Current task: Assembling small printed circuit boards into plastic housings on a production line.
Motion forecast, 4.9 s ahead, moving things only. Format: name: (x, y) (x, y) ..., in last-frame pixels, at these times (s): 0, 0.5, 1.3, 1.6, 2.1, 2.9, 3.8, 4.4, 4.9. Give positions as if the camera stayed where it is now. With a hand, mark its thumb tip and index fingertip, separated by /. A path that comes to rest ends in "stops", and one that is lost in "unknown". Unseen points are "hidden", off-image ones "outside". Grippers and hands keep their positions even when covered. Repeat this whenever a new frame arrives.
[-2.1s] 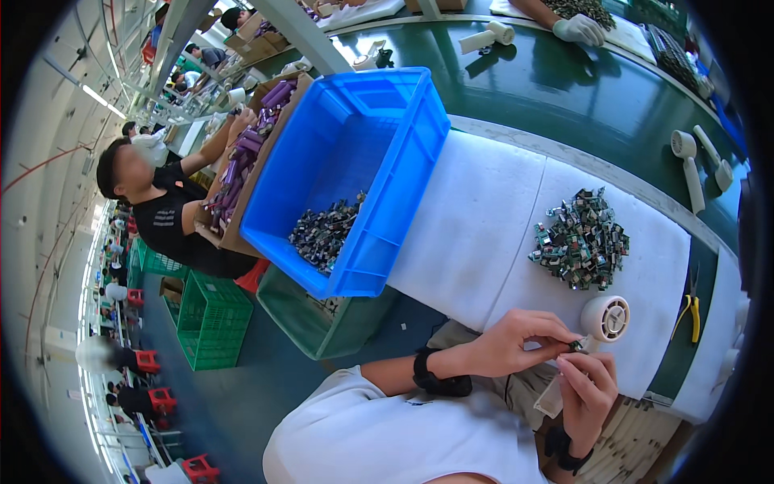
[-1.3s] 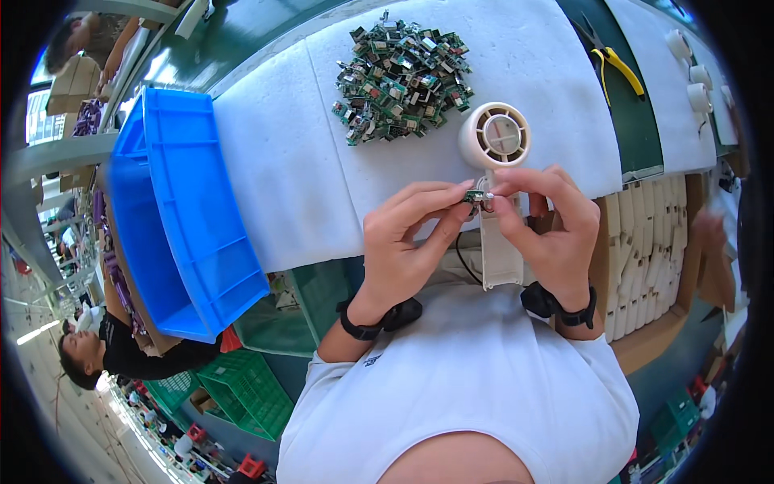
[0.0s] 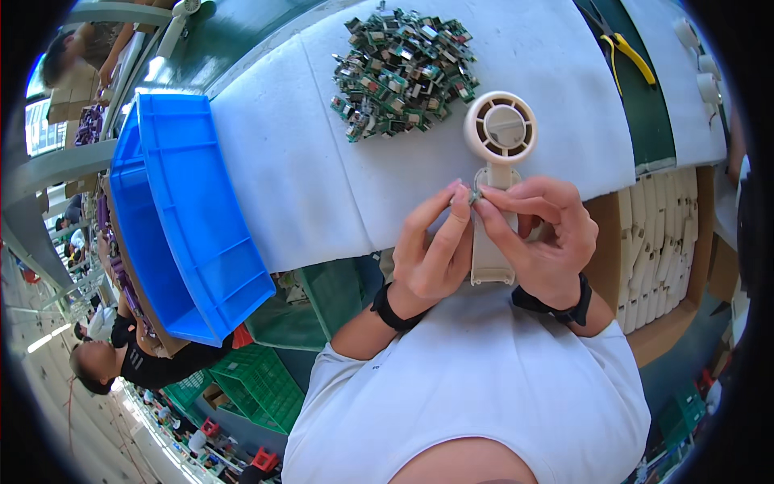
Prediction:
white handheld fan housing: (498, 175) (514, 143) outside stops
small green circuit board: (474, 196) (478, 165) hidden hidden hidden hidden hidden hidden hidden
white handheld fan housing: outside outside outside outside outside (548, 135) (567, 126) (543, 135) (528, 150)
small green circuit board: hidden hidden (388, 155) (399, 175) (434, 202) (507, 205) (492, 184) (497, 173) (496, 162)
left hand: (461, 211)/(466, 190) (366, 156)/(352, 124) (401, 192)/(396, 161) (404, 188)/(393, 165) (425, 221)/(431, 196) (495, 231)/(495, 203) (493, 203)/(491, 172) (494, 193)/(493, 157) (495, 183)/(493, 149)
right hand: (485, 218)/(510, 199) (530, 133)/(487, 52) outside outside (559, 19)/(563, 10) (541, 182)/(520, 152) (520, 159)/(517, 146) (535, 154)/(527, 140) (530, 173)/(525, 163)

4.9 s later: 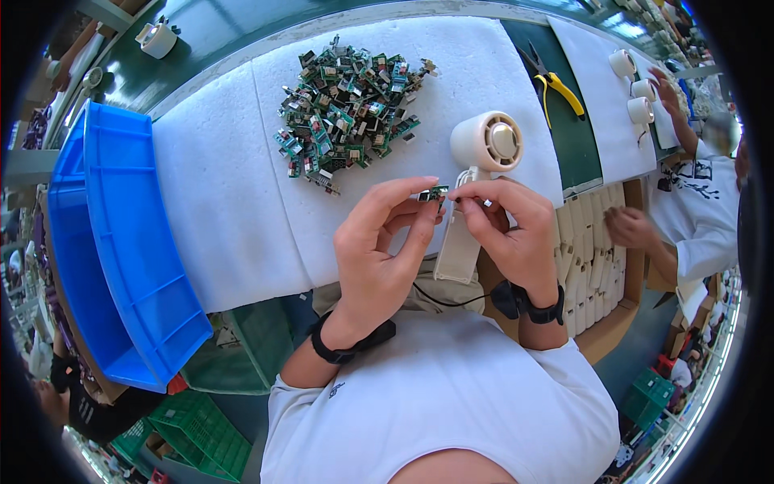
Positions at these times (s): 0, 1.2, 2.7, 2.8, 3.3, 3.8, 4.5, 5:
white handheld fan housing: (475, 179) (467, 196) (474, 187) (473, 187) (474, 186) (470, 190) (445, 195) (477, 185)
small green circuit board: (433, 194) (438, 224) (457, 208) (456, 208) (456, 206) (446, 216) (407, 223) (452, 202)
left hand: (432, 214)/(430, 182) (426, 239)/(441, 214) (435, 224)/(449, 195) (436, 225)/(449, 196) (438, 222)/(448, 196) (422, 233)/(437, 214) (400, 241)/(407, 222) (427, 230)/(438, 209)
right hand: (465, 203)/(460, 194) (457, 226)/(458, 210) (479, 208)/(476, 201) (479, 209)/(476, 201) (476, 212)/(471, 197) (456, 225)/(454, 210) (438, 226)/(439, 199) (443, 217)/(448, 186)

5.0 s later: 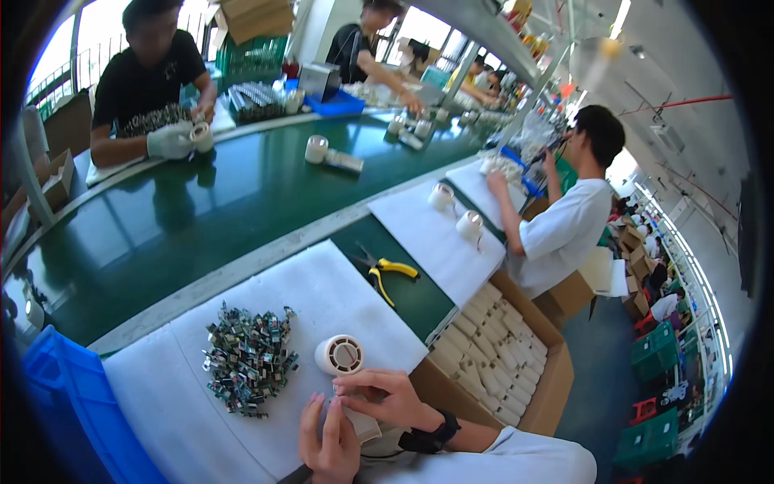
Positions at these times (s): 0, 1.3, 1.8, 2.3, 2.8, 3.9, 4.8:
white handheld fan housing: (346, 379) (279, 369) (198, 235) (183, 262) stops
small green circuit board: (335, 394) hidden (179, 227) (164, 243) (164, 243) (164, 243) hidden
white handheld fan housing: (330, 155) (330, 155) (330, 155) (330, 155) (282, 166) (339, 364) (329, 361)
left hand: (336, 413)/(334, 398) (286, 424)/(268, 405) (285, 424)/(269, 406) (279, 417)/(263, 402) (285, 421)/(277, 414) (291, 425)/(291, 416) (278, 421)/(273, 412)
right hand: (344, 400)/(336, 380) (357, 289)/(339, 266) (258, 211)/(268, 207) (328, 186)/(344, 158) (289, 194)/(299, 190) (349, 427)/(353, 420) (446, 279)/(466, 252)

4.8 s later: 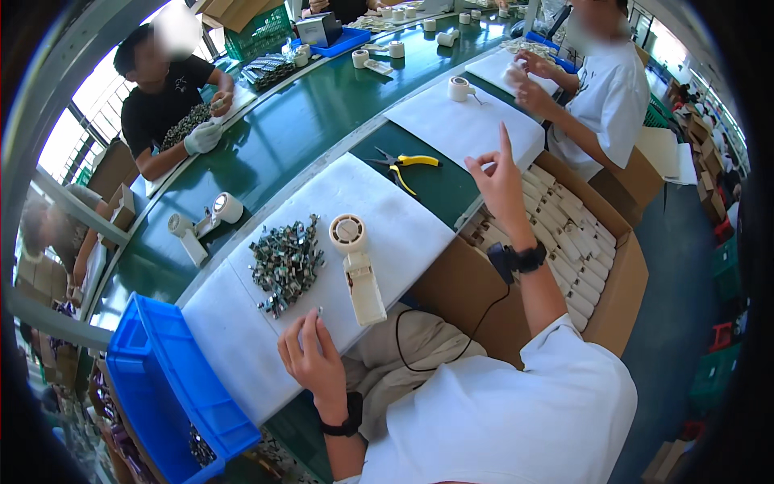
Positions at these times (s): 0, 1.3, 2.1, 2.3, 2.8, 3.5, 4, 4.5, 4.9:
small green circuit board: (318, 312) (339, 324) (354, 334) (333, 327) (323, 303) (345, 294) (344, 295) (349, 298) (349, 288)
left hand: (315, 323)/(310, 314) (352, 317)/(334, 315) (370, 330)/(349, 322) (354, 318)/(333, 313) (335, 307)/(320, 291) (347, 309)/(337, 286) (341, 311)/(334, 288) (348, 313)/(337, 293) (351, 300)/(343, 290)
right hand: (459, 163)/(474, 132) (356, 298)/(340, 289) (364, 293)/(345, 287) (351, 285)/(341, 273) (355, 288)/(343, 280) (361, 292)/(351, 283) (354, 299)/(349, 292) (352, 298)/(350, 291) (353, 294)/(350, 284)

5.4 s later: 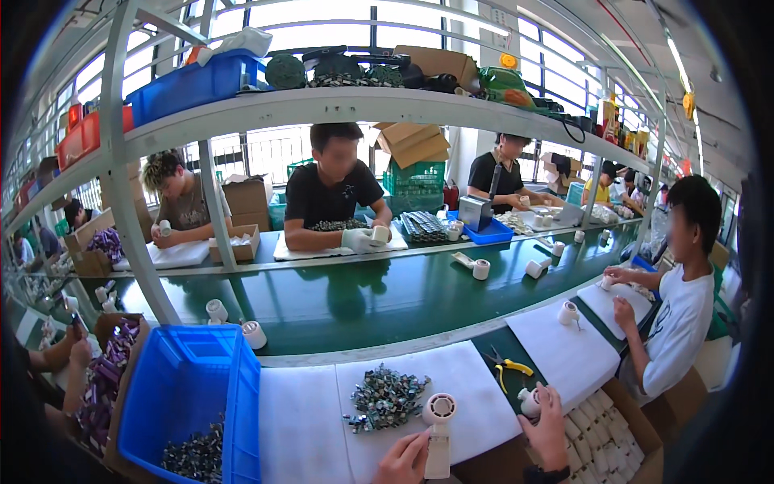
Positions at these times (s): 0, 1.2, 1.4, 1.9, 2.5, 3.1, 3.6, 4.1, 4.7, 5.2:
white handheld fan housing: (439, 428) (437, 434) (429, 440) (429, 453) (439, 447) (443, 432) stops
round white fan head with wire: (533, 402) (625, 149) (613, 125) (593, 124) hidden hidden hidden hidden hidden hidden
left hand: (424, 447)/(422, 438) (420, 454)/(420, 447) (413, 456)/(414, 452) (417, 463)/(419, 455) (422, 458)/(428, 442) (421, 447)/(425, 429) (421, 447)/(424, 430) (419, 448)/(423, 431) (418, 453)/(427, 433) (416, 456)/(420, 436)
right hand: (525, 411)/(542, 385) (613, 153)/(628, 149) (600, 126)/(619, 124) (587, 128)/(589, 121) (537, 349)/(537, 342) (445, 457)/(435, 445) (437, 458)/(434, 447) (438, 439)/(454, 432) (437, 442)/(457, 436) (429, 449)/(450, 446)

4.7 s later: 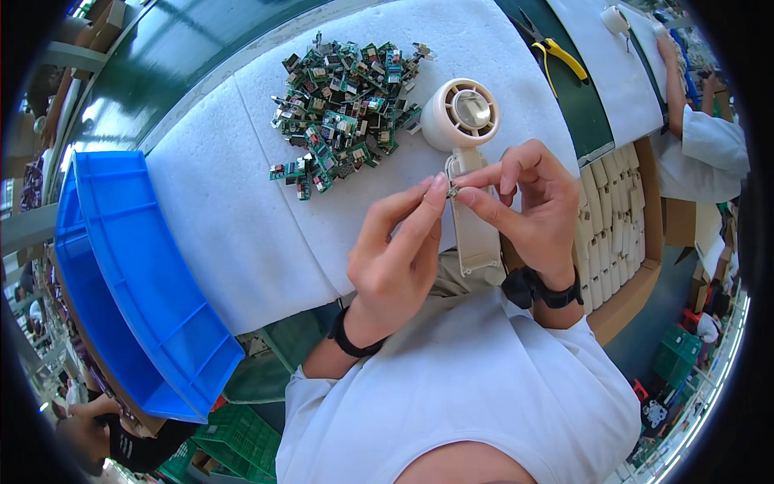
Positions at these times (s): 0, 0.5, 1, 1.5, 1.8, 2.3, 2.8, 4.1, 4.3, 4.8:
white handheld fan housing: (466, 160) (463, 168) (470, 171) outside outside (164, 43) stops
small green circuit board: (451, 190) (442, 199) (466, 192) (480, 45) hidden hidden hidden hidden hidden hidden
white handheld fan housing: outside outside outside outside outside outside outside (506, 168) (482, 170) (494, 177)
small green circuit board: hidden hidden hidden hidden hidden hidden hidden hidden (348, 227) (456, 271)
left hand: (428, 211)/(445, 180) (425, 216)/(431, 186) (437, 217)/(452, 190) (440, 229)/(452, 211) (402, 231)/(395, 207) (359, 182)/(323, 149) (352, 174)/(333, 156) (384, 221)/(379, 198) (350, 230)/(340, 212) (450, 272)/(452, 257)
right hand: (462, 194)/(499, 186) (449, 208)/(487, 206) (480, 190)/(507, 163) (487, 20)/outside outside outside outside (561, 174)/(534, 173) (533, 172)/(501, 158) (472, 216)/(458, 191)

